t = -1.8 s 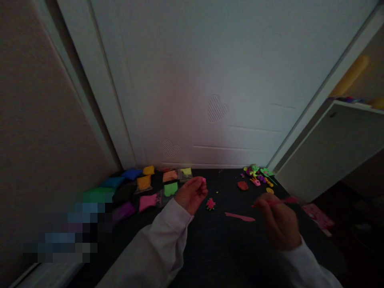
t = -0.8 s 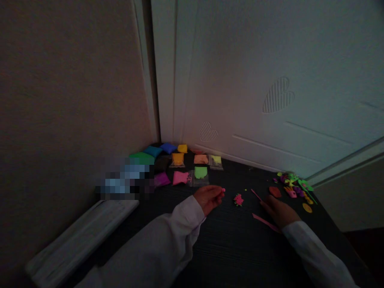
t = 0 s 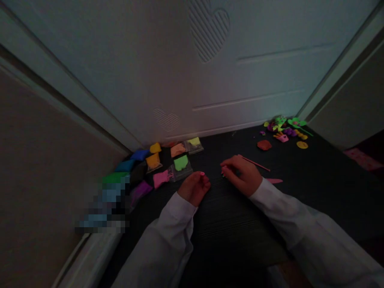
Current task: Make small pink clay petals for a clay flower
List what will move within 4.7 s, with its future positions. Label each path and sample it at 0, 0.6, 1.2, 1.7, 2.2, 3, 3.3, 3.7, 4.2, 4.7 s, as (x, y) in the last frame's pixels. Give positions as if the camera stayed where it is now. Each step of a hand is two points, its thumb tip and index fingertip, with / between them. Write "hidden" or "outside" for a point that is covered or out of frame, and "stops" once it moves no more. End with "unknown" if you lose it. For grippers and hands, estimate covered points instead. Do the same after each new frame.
small pink clay petal: (202, 174) (207, 174) (205, 174) (210, 173) (215, 177) (218, 171) (243, 145) (241, 147) stops
left hand: (201, 174)/(202, 175) (205, 174)/(206, 174) (202, 169)/(205, 177) (207, 175)/(209, 173) (212, 178)/(211, 175) (212, 177)/(213, 171) (226, 185)/(217, 166) (235, 179)/(225, 159) (231, 180)/(222, 159) (222, 174)/(218, 163)
right hand: (227, 172)/(222, 167) (220, 184)/(215, 170) (220, 184)/(214, 171) (220, 182)/(215, 170) (219, 184)/(215, 172) (222, 176)/(220, 172) (245, 149)/(244, 145) (243, 150)/(241, 147) (242, 152)/(240, 149) (241, 153)/(239, 149)

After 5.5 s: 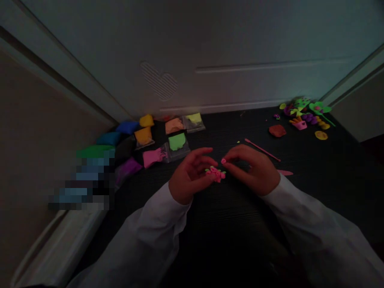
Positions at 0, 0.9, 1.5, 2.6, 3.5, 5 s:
small pink clay petal: (223, 162) (222, 169) (220, 169) (221, 169) (218, 164) hidden
pink clay flower: (216, 174) (214, 174) (213, 172) (213, 172) (213, 168) (210, 166)
left hand: (214, 178)/(211, 151) (213, 175)/(213, 153) (212, 175)/(212, 154) (213, 174)/(213, 157) (211, 171)/(210, 156) (208, 164)/(207, 156)
right hand: (229, 167)/(224, 162) (228, 174)/(220, 170) (228, 173)/(216, 165) (226, 171)/(222, 167) (221, 175)/(218, 164) (218, 171)/(217, 153)

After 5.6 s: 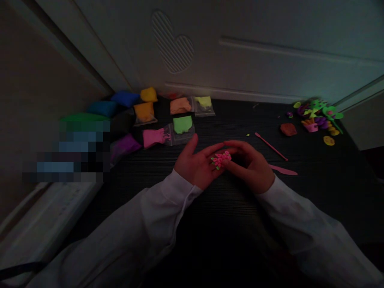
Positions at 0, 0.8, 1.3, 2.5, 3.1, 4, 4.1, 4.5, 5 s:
pink clay flower: (221, 159) (218, 155) (219, 154) (225, 157) (225, 155) (238, 147) (239, 148) (243, 149) (243, 149)
left hand: (201, 137)/(225, 144) (190, 133)/(223, 138) (190, 132)/(224, 137) (225, 159)/(224, 141) (225, 161)/(223, 142) (221, 157)/(220, 141) (221, 157)/(220, 141) (218, 155)/(218, 140) (196, 145)/(204, 134)
right hand: (225, 164)/(226, 144) (242, 148)/(240, 135) (230, 165)/(232, 139) (229, 167)/(228, 139) (231, 162)/(233, 136) (242, 149)/(243, 134) (244, 147)/(244, 135) (252, 142)/(249, 135) (270, 133)/(267, 124)

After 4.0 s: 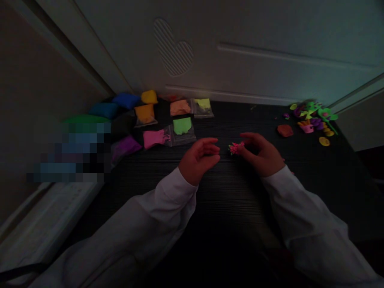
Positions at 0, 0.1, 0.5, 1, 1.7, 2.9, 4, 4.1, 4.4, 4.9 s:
bag of pink clay: (155, 138) (155, 138) (155, 138) (155, 138) hidden (191, 165) (205, 166) (204, 165) (205, 165) (202, 167)
left hand: (220, 158)/(218, 142) (219, 157)/(218, 142) (217, 156)/(217, 141) (196, 146)/(203, 136) (156, 137)/(157, 123) (195, 157)/(195, 155) (204, 196)/(200, 186) (204, 194)/(199, 185) (198, 196)/(201, 186) (196, 190)/(198, 189)
right hand: (240, 150)/(241, 136) (242, 148)/(242, 136) (249, 143)/(247, 136) (266, 135)/(264, 126) (287, 129)/(289, 119) (212, 163)/(208, 165) (206, 193)/(202, 192) (204, 194)/(199, 191) (200, 195)/(201, 194) (200, 197)/(199, 195)

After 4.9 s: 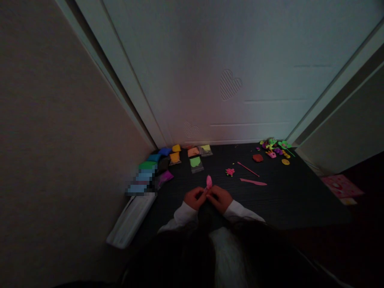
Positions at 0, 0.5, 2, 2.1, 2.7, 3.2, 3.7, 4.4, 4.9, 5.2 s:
bag of pink clay: (209, 184) (199, 186) (201, 187) (201, 187) (203, 190) (202, 190) (201, 185) (202, 189) (190, 180) (189, 178)
left hand: (206, 194)/(208, 195) (205, 194)/(204, 197) (197, 184)/(195, 177) (198, 185)/(196, 176) (201, 185)/(202, 181) (201, 183)/(202, 181) (198, 179)/(198, 177) (200, 183)/(202, 180) (187, 174)/(188, 172) (186, 174)/(186, 171)
right hand: (209, 197)/(208, 197) (208, 194)/(207, 195) (206, 192)/(204, 182) (206, 192)/(204, 182) (207, 190)/(204, 184) (207, 190)/(206, 190) (214, 183)/(213, 180) (208, 190)/(207, 192) (219, 179)/(217, 175) (217, 179)/(217, 180)

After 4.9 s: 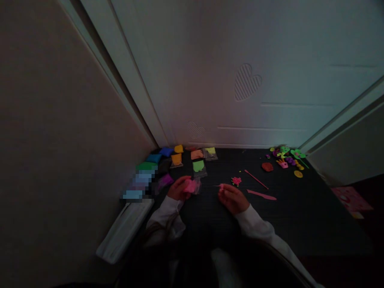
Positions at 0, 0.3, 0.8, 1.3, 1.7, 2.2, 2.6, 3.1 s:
bag of pink clay: (192, 186) (191, 185) (191, 185) (191, 184) (196, 189) (201, 192) (203, 192) (205, 195)
left hand: (189, 182)/(190, 178) (188, 181)/(188, 177) (188, 181)/(188, 177) (187, 180)/(187, 177) (193, 184)/(194, 180) (200, 192)/(199, 184) (202, 192)/(201, 183) (205, 197)/(205, 186)
right hand: (226, 192)/(223, 186) (224, 191)/(223, 192) (223, 191)/(221, 186) (223, 195)/(225, 192) (215, 197)/(214, 200) (216, 198)/(211, 195) (217, 196)/(212, 192) (212, 200)/(209, 194)

